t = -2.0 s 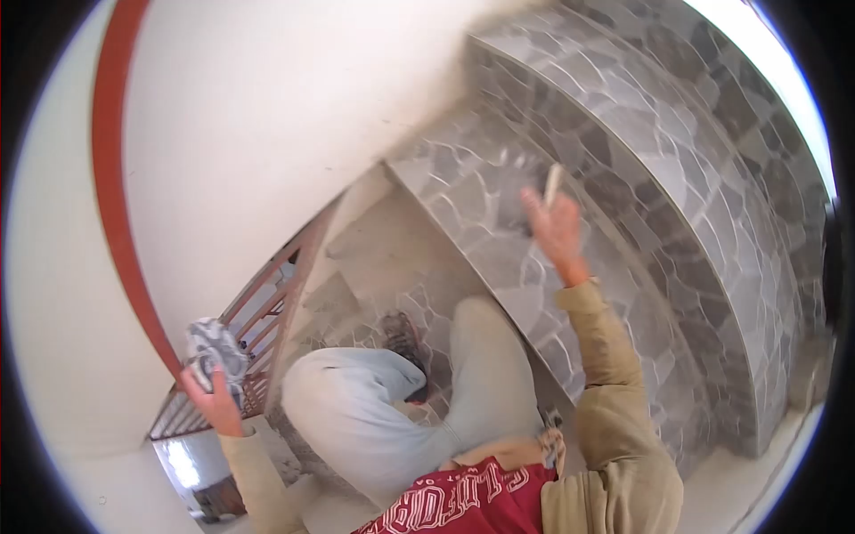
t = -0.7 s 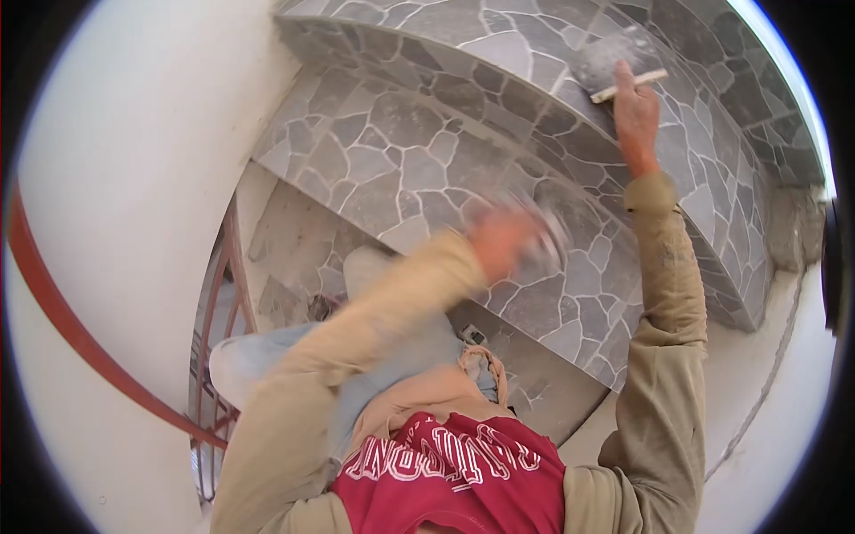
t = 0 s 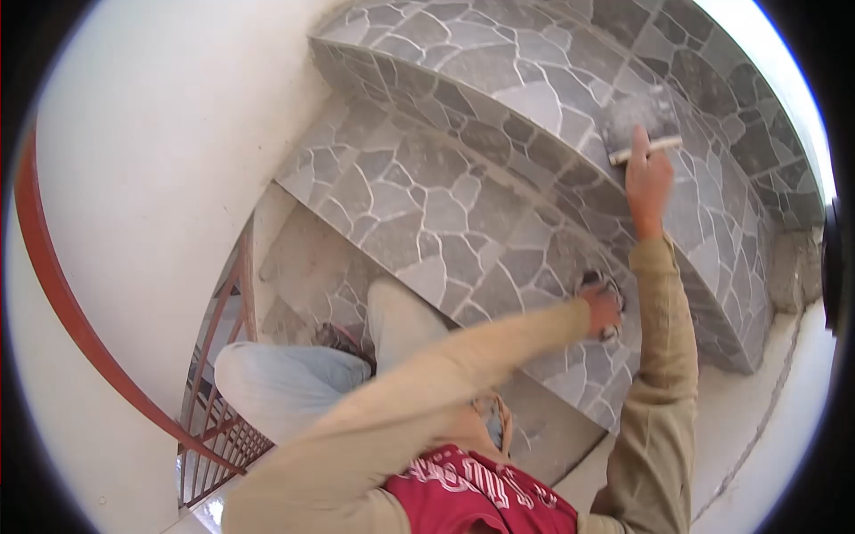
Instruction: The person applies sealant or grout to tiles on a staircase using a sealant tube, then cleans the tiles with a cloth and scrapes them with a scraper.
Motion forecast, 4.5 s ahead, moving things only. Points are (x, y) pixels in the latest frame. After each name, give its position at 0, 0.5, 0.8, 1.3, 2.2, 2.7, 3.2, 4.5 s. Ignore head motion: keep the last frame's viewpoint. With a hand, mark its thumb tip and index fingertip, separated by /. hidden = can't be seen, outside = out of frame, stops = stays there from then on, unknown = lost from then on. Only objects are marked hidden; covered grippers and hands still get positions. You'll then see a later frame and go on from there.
black and white patterned cloth: (604, 296) (406, 134) (539, 228) (349, 139) (407, 242) (411, 229) (405, 233) (388, 227)
flat scraper with pale handle: (640, 125) (635, 121) (635, 119) (638, 121) (518, 200) (519, 195) (519, 195) (503, 201)
left hand: (605, 327)/(613, 325) (391, 149)/(399, 132) (524, 238)/(544, 224) (342, 142)/(340, 134) (407, 271)/(427, 229) (416, 261)/(434, 215) (408, 273)/(427, 215) (401, 266)/(406, 202)
right hand: (639, 128)/(638, 157) (632, 124)/(630, 154) (630, 125)/(630, 156) (633, 125)/(630, 155) (525, 213)/(523, 207) (523, 212)/(524, 211) (522, 213)/(524, 211) (512, 202)/(508, 195)

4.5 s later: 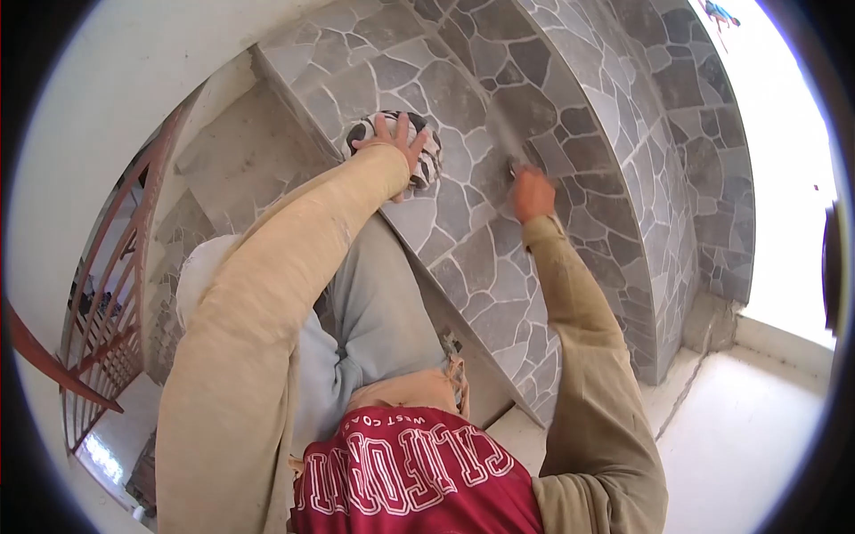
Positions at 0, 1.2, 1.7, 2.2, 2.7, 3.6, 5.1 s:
black and white patterned cloth: (394, 147) (392, 147) (391, 147) (391, 146) (393, 146) (397, 146) (412, 208)
flat scraper with pale handle: (513, 170) (517, 152) (516, 149) (512, 147) (501, 146) (507, 137) (534, 195)
right hand: (523, 175)/(519, 167) (520, 167)/(517, 163) (518, 163)/(517, 158) (517, 163)/(515, 156) (507, 152)/(504, 149) (504, 153)/(506, 150) (532, 206)/(529, 199)

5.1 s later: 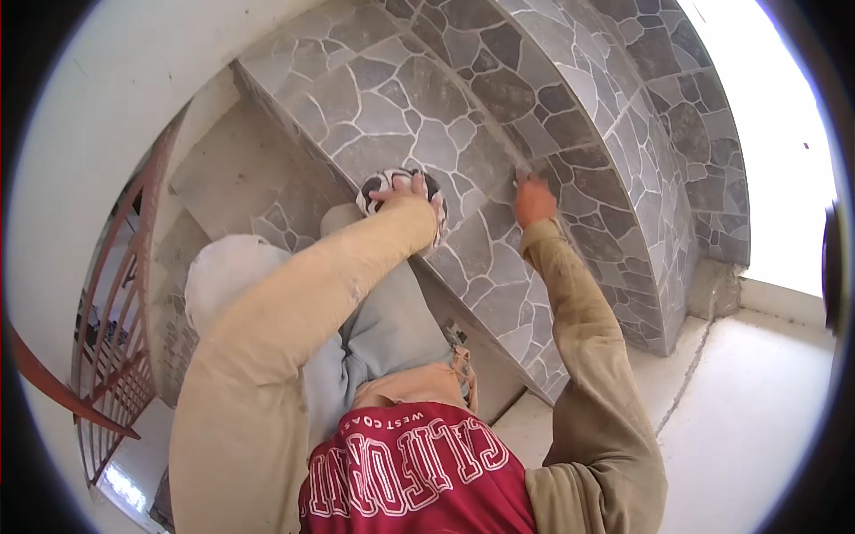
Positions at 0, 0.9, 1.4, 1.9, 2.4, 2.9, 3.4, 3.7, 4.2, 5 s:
left hand: (419, 227)/(438, 197) (421, 219)/(446, 189) (431, 216)/(447, 191) (430, 213)/(446, 192) (434, 210)/(447, 191) unknown
right hand: (521, 188)/(518, 181) (525, 185)/(521, 170) (526, 183)/(521, 165) (523, 184)/(521, 168) (523, 187)/(520, 169) (528, 181)/(528, 174) (525, 175)/(526, 164) (521, 176)/(522, 169) (527, 175)/(529, 173) (528, 172)/(529, 170)

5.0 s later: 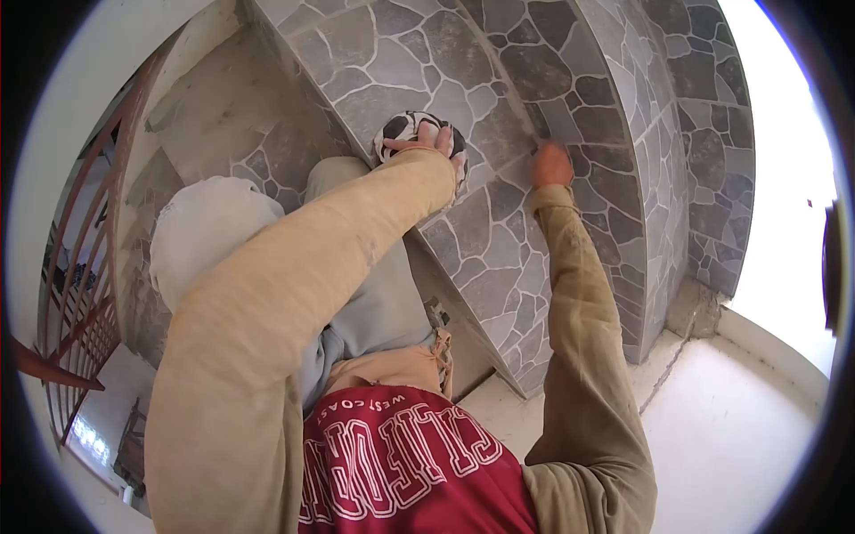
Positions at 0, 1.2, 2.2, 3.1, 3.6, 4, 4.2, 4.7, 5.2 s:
flat scraper with pale handle: (540, 144) (535, 121) (531, 114) (518, 113) (515, 102) (507, 102) (504, 101) (501, 100) (486, 84)
right hand: (543, 156)/(543, 155) (533, 138)/(535, 136) (529, 132)/(530, 132) (527, 125)/(525, 123) (520, 114)/(519, 109) (505, 107)/(506, 101) (512, 107)/(513, 104) (506, 104)/(508, 98) (494, 85)/(496, 80)

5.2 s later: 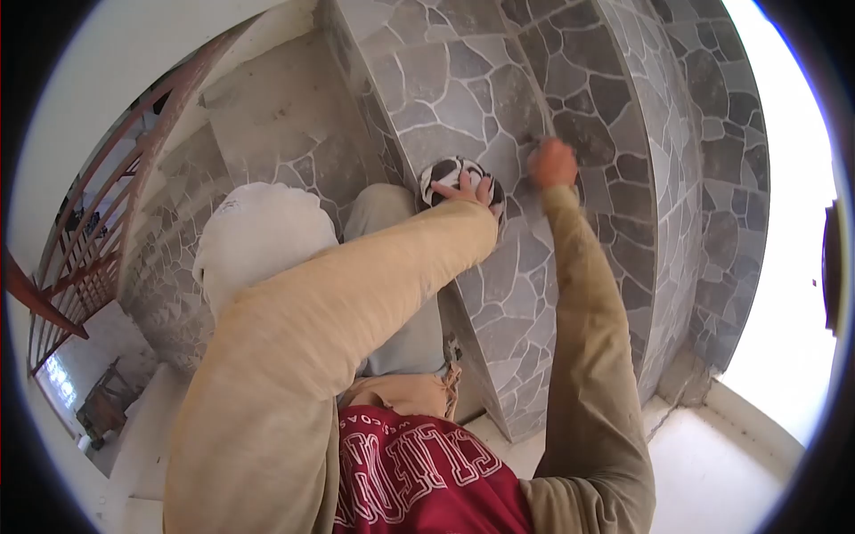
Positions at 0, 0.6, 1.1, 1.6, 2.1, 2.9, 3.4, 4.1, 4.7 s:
black and white patterned cloth: (461, 182) (461, 177) (462, 178) (463, 178) (466, 187) (469, 188) (457, 175) (464, 187) (476, 54)
flat scraper with pale handle: (537, 144) (548, 143) (528, 125) (521, 112) (510, 94) (482, 73) (510, 40) (626, 206) (573, 180)
right hand: (545, 147)/(546, 142) (551, 148)/(553, 140) (539, 136)/(539, 132) (526, 125)/(528, 120) (509, 110)/(508, 109) (486, 77)/(484, 77) (497, 44)/(495, 45) (620, 219)/(624, 206) (569, 196)/(577, 190)

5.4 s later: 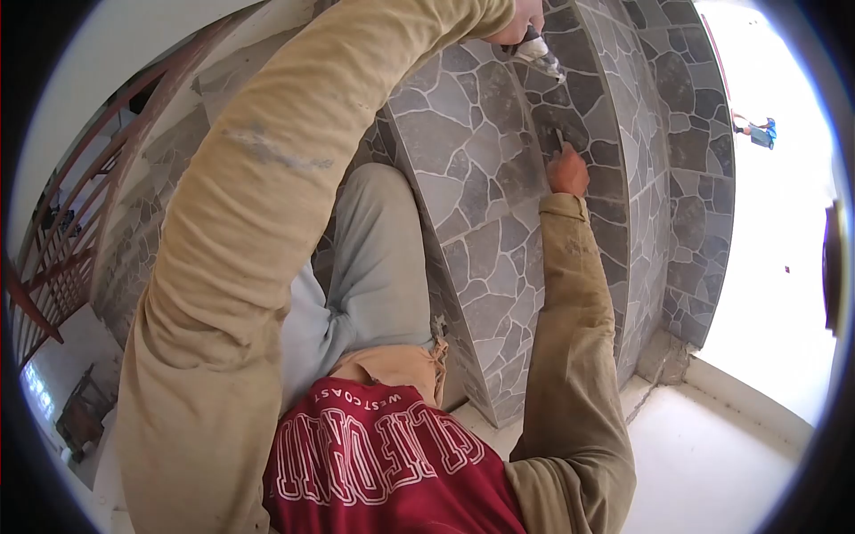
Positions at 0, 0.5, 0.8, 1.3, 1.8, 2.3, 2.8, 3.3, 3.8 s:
black and white patterned cloth: (533, 49) (545, 47) (549, 50) (511, 6) (534, 27) (542, 7) (562, 8) outside outside
flat scraper with pale handle: (556, 142) (553, 179) (472, 132) (546, 138) (515, 112) (527, 81) (528, 97) (529, 113) (529, 128)
left hand: (491, 34)/(511, 42) (510, 36)/(528, 46) (507, 39)/(534, 52) outside/(507, 6) (498, 12)/(520, 18) outside outside/(542, 0) outside outside
right hand: (558, 156)/(561, 152) (551, 193)/(556, 192) (475, 137)/(474, 141) (556, 147)/(557, 136) (524, 128)/(528, 122) (531, 91)/(535, 85) (511, 62)/(517, 54) (434, 64)/(437, 65) (526, 142)/(531, 139)

